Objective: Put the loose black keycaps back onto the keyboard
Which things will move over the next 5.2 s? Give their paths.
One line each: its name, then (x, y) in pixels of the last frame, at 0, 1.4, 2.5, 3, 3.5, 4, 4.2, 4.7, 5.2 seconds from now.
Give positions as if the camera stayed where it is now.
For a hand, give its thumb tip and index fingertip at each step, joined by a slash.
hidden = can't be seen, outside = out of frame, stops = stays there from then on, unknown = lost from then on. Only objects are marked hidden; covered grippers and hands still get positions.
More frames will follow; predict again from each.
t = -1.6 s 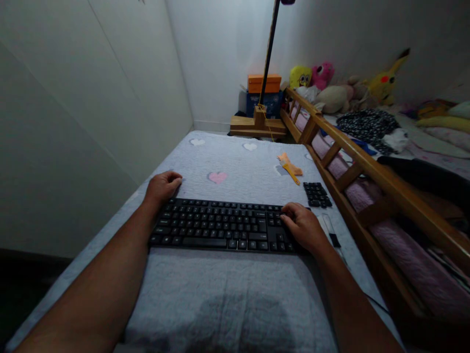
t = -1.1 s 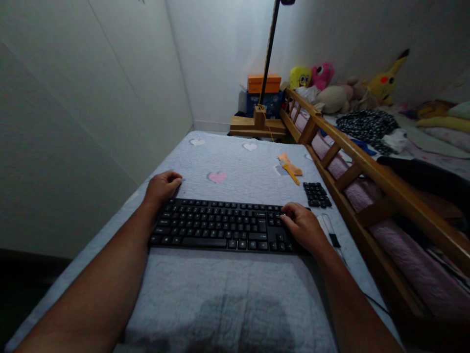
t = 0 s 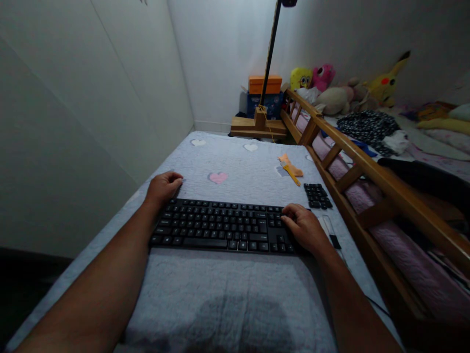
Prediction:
right hand: (284, 216)/(283, 218) (284, 217)/(282, 219) (285, 215)/(284, 219) (285, 216)/(285, 220) (285, 216)/(284, 219) (294, 207)/(293, 211) (310, 200)/(309, 203) (323, 199)/(322, 201) (335, 200)/(333, 201)

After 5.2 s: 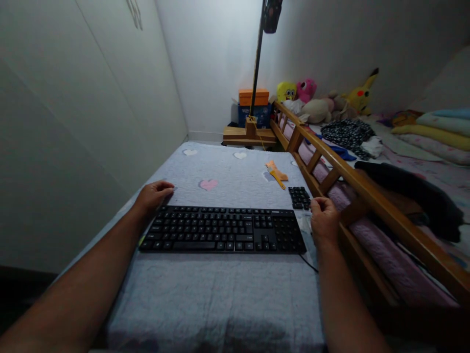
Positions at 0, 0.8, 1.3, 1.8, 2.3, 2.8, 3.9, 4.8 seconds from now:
wide black keycap: (297, 206) (297, 206) (298, 206) (298, 207) (297, 208) (300, 208) (286, 244) (284, 243)
left hand: (176, 191)/(174, 190) (170, 199)/(169, 198) stops
right hand: (313, 200)/(312, 201) (317, 209)/(314, 208) (301, 207)/(298, 203) (299, 209)/(298, 207) (298, 210)/(296, 208) (304, 210)/(301, 210) (288, 241)/(283, 246) (285, 242)/(283, 246)

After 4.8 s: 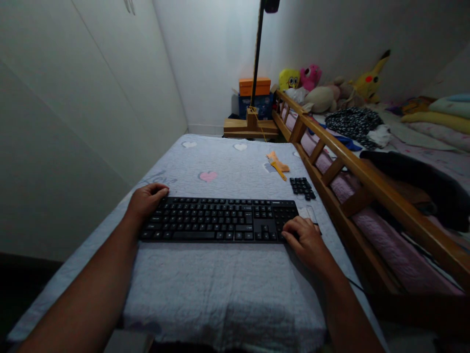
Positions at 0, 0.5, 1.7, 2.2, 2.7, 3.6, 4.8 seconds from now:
small square black keycap: (308, 197) (308, 197) (308, 197) (308, 197) (308, 197) (312, 195) (298, 234)
right hand: (285, 232)/(283, 236) (283, 232)/(282, 236) (287, 228)/(285, 224) (307, 215)/(304, 216) (311, 199)/(308, 196) (313, 197)/(310, 194) (298, 238)/(294, 233)

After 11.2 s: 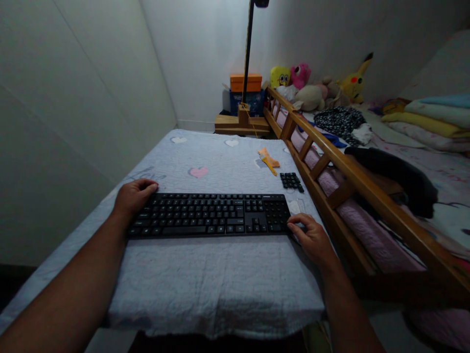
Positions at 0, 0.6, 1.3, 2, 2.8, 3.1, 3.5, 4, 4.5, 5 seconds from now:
right hand: (290, 223)/(288, 226) (285, 224)/(283, 227) (286, 223)/(284, 228) (284, 222)/(282, 228) (286, 224)/(284, 227) (287, 223)/(285, 227) (286, 225)/(284, 225) (303, 200)/(302, 201) (302, 190)/(302, 190) (303, 192)/(302, 192)

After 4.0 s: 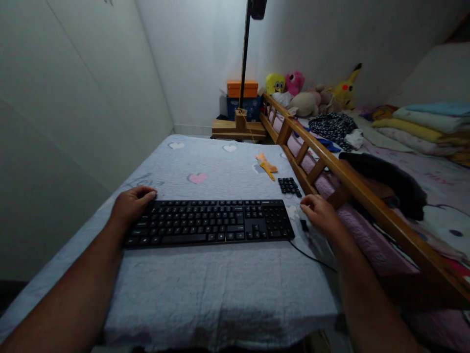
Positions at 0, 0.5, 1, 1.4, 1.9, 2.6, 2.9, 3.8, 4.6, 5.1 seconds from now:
long black keycap: (298, 193) (298, 193) (298, 192) (300, 192) (291, 204) (287, 202) (290, 206) (291, 228) stops
right hand: (301, 205)/(300, 206) (299, 195)/(299, 195) (301, 197)/(300, 196) (303, 197)/(303, 197) (287, 205)/(288, 203) (288, 204)/(284, 199) (291, 207)/(288, 203) (291, 225)/(286, 223) stops

